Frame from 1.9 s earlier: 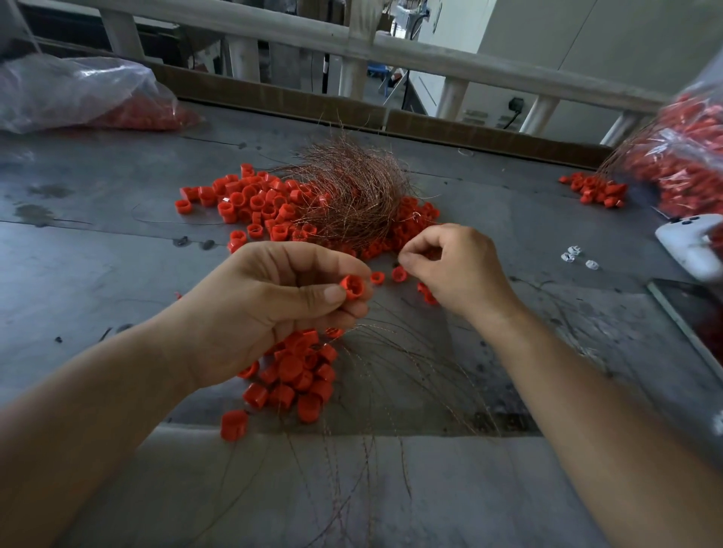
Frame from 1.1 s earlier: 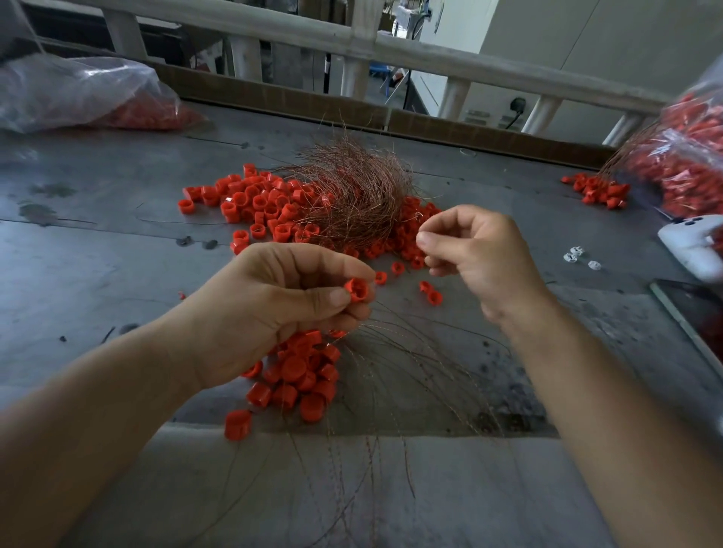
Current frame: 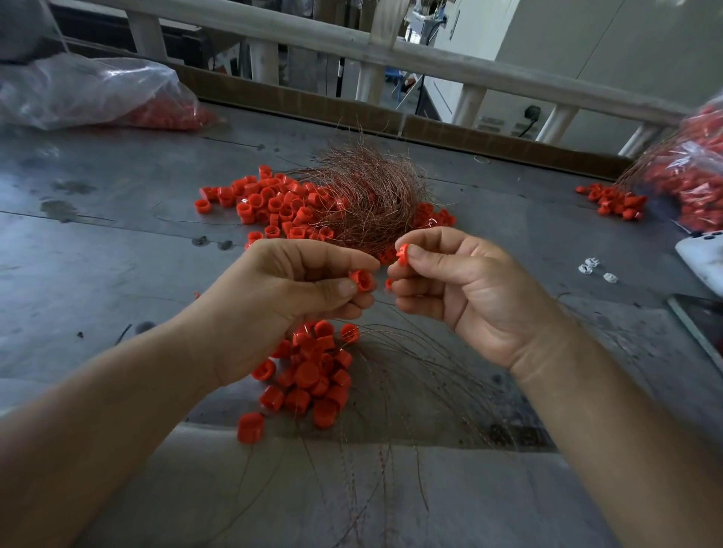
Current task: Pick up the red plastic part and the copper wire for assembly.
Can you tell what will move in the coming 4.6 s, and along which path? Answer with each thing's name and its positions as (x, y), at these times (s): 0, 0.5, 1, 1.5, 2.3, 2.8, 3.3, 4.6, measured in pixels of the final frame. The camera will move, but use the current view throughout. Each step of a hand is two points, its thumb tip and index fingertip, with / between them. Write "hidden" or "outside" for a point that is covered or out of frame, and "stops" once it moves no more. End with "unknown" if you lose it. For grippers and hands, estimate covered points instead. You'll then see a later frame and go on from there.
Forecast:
red plastic cap: (363, 280) (355, 276) (354, 276) (351, 275) (352, 283) (358, 288) (359, 286) (340, 279)
small red plastic insert: (403, 254) (382, 261) (377, 264) (362, 272) (357, 284) (362, 287) (362, 286) hidden
thin copper wire: (409, 322) hidden hidden hidden hidden hidden hidden (366, 283)
left hand: (355, 296)/(390, 264) (351, 291)/(370, 272) (351, 292)/(369, 270) (348, 292)/(367, 270) (352, 299)/(370, 273) (355, 302)/(379, 284) (355, 306)/(383, 285) (345, 270)/(364, 224)
right hand: (408, 257)/(392, 246) (373, 267)/(364, 251) (367, 270)/(355, 255) (357, 279)/(349, 257) (359, 287)/(350, 260) (359, 291)/(355, 271) (355, 296)/(352, 262) (349, 284)/(348, 261)

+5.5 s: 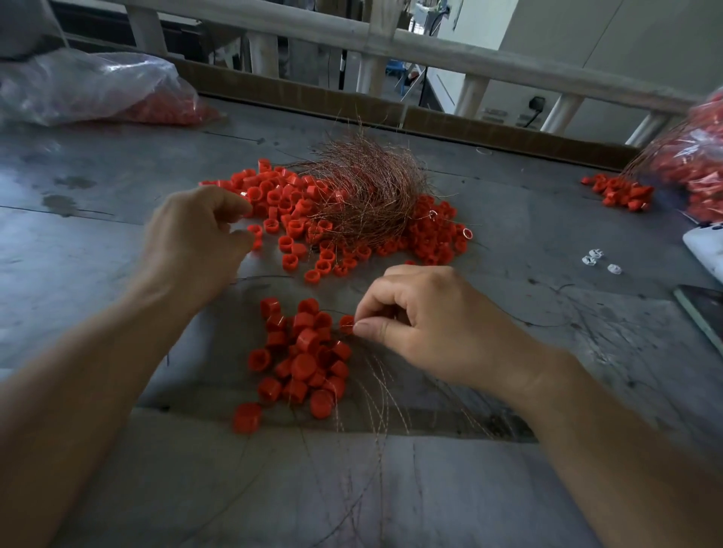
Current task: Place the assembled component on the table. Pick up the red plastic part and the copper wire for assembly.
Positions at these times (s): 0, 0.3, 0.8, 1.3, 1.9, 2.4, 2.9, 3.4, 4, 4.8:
red plastic cap: (255, 243) (255, 243) (314, 226) (329, 246) (330, 253) hidden hidden hidden (340, 257) (347, 252)
thin copper wire: hidden hidden hidden hidden (393, 233) (342, 276) (361, 268) (366, 245) (372, 244) (370, 252)
left hand: (248, 229)/(248, 200) (259, 237)/(259, 224) (325, 245)/(329, 211) (338, 265)/(354, 234) (338, 273)/(358, 247) (372, 293)/(379, 282) (362, 272)/(377, 247) (343, 253)/(356, 235) (360, 286)/(359, 244) (360, 281)/(371, 237)
right hand: (342, 322)/(348, 322) (344, 317)/(353, 317) (389, 267)/(388, 260) (373, 271)/(381, 205) (407, 243)/(395, 223) (342, 273)/(342, 245) (349, 275)/(357, 215) (386, 249)/(382, 244) (392, 238)/(388, 240) (382, 249)/(378, 251)

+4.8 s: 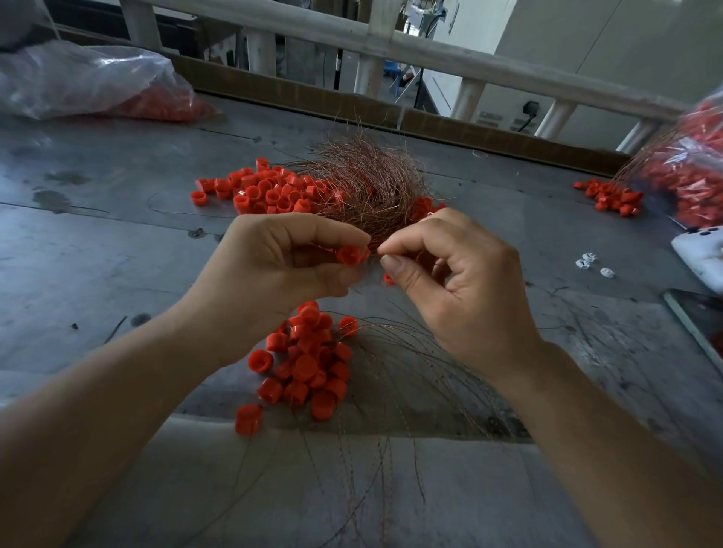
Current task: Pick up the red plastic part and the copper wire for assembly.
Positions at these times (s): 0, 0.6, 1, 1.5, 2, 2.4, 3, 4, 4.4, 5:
red plastic cap: (350, 254) (351, 265) (359, 261) (367, 259) (363, 258) (364, 253) (367, 272) (368, 275) (360, 271) (351, 267)
thin copper wire: (373, 254) (366, 272) (372, 267) (381, 261) (379, 259) (383, 271) (409, 312) (411, 314) (405, 314) hidden
small red plastic insert: hidden hidden hidden hidden hidden hidden hidden (429, 239) (385, 253) (361, 266)
left hand: (363, 283)/(374, 239) (363, 298)/(371, 252) (363, 290)/(381, 240) (351, 278)/(385, 225) (363, 280)/(389, 235) (364, 292)/(381, 249) (363, 298)/(384, 269) (355, 295)/(388, 274) (353, 291)/(386, 262) (349, 286)/(364, 257)
right hand: (384, 251)/(379, 253) (365, 271)/(363, 272) (372, 267)/(370, 270) (378, 262)/(374, 265) (383, 262)/(366, 259) (375, 262)/(395, 238) (411, 241)/(424, 252) (423, 235)/(432, 236) (386, 263)/(371, 244) (353, 277)/(352, 243)

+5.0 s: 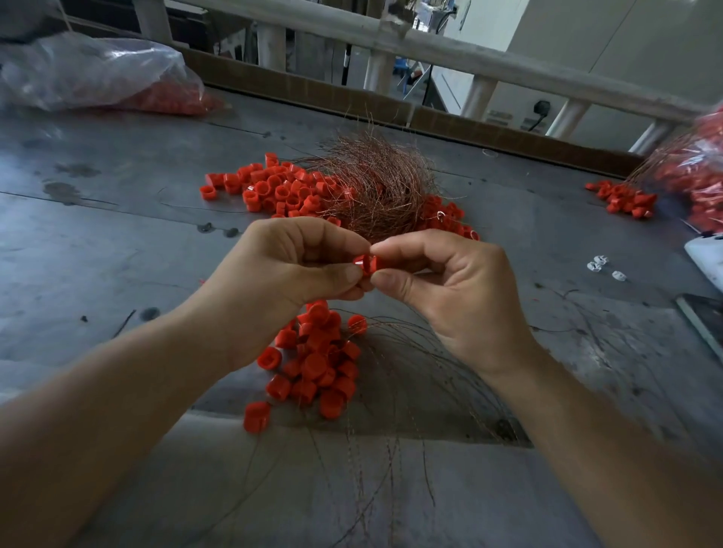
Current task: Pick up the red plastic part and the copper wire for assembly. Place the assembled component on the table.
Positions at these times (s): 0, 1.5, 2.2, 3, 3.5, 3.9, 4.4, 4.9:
red plastic cap: (363, 266) (375, 277) (388, 276) (394, 277) (359, 252) (357, 261) (321, 294) (306, 328)
thin copper wire: hidden hidden hidden hidden (376, 270) (381, 270) (374, 284) (391, 384)
left hand: (360, 284)/(376, 256) (365, 293)/(381, 252) (394, 312)/(398, 218) (405, 317)/(420, 218) (353, 244)/(372, 207) (365, 284)/(366, 223) (304, 220)/(322, 209) (274, 225)/(291, 210)
right hand: (365, 276)/(364, 242) (366, 283)/(364, 252) (366, 273)/(361, 266) (367, 279)/(364, 274) (371, 279)/(368, 271) (380, 273)/(382, 277) (371, 288)/(375, 291) (354, 318)/(362, 318)

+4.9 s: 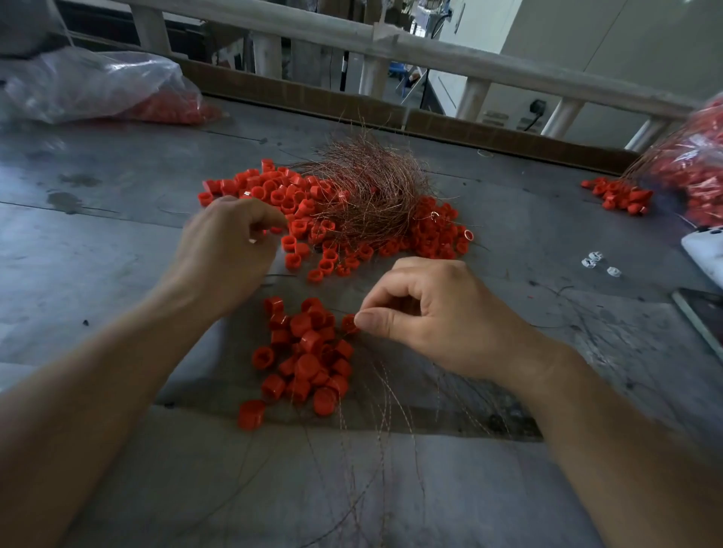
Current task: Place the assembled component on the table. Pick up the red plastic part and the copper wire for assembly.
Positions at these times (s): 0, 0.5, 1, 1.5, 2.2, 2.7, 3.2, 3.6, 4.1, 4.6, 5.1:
red plastic cap: hidden (275, 247) (308, 243) (307, 245) (324, 270) (311, 250) (350, 247) (356, 251) (360, 251) (363, 253) (367, 253)
thin copper wire: hidden hidden hidden (387, 239) (362, 276) (361, 260) (381, 227) (377, 255) (381, 251) (388, 244) (387, 248)
left hand: (269, 228)/(285, 214) (275, 246)/(283, 230) (340, 252)/(343, 243) (346, 256)/(349, 249) (355, 284)/(362, 285) (364, 270)/(359, 261) (352, 270)/(377, 229) (358, 270)/(383, 232) (355, 271)/(381, 236) (356, 279)/(381, 239) (359, 278)/(390, 223)
right hand: (345, 317)/(355, 317) (390, 266)/(396, 276) (369, 277)/(362, 230) (394, 247)/(388, 234) (359, 277)/(364, 256) (367, 261)/(364, 256) (404, 229)/(395, 212) (383, 252)/(379, 252) (383, 249)/(382, 247) (389, 240)/(396, 242) (385, 249)/(388, 255)

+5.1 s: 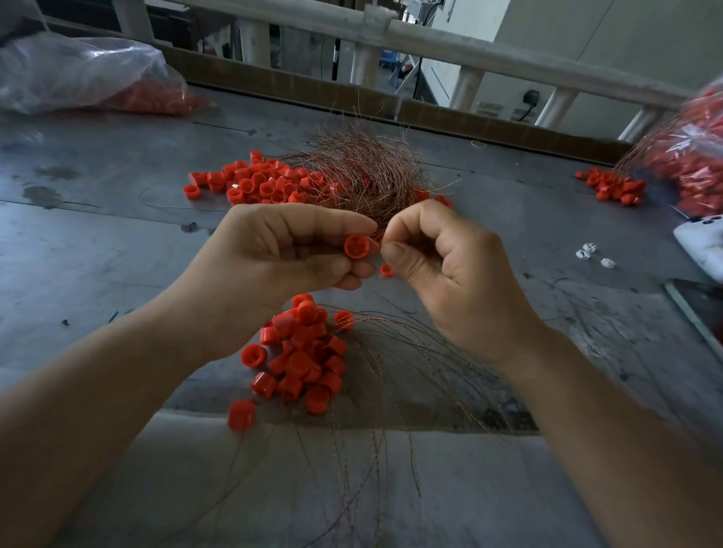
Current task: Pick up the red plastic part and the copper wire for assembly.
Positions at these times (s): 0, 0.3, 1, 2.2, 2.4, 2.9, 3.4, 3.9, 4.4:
red plastic cap: (357, 246) (360, 245) (355, 236) (358, 266) (359, 267) (355, 262) stops
thin copper wire: (377, 242) (379, 241) (378, 250) (400, 313) stops
small red plastic insert: hidden hidden hidden (436, 281) (434, 260) (394, 245) (386, 245) (382, 243) (377, 245)
left hand: (349, 272)/(381, 215) (341, 265)/(381, 210) (359, 260)/(382, 223) (352, 290)/(380, 259) (357, 291)/(383, 258) (344, 282)/(363, 258) stops
right hand: (376, 242)/(379, 248) (380, 240)/(383, 246) (374, 248)/(396, 225) (420, 269)/(427, 275) (422, 256)/(430, 258) (388, 240)/(379, 238) (391, 249)/(371, 238) (387, 249)/(365, 236) (372, 259)/(369, 233)

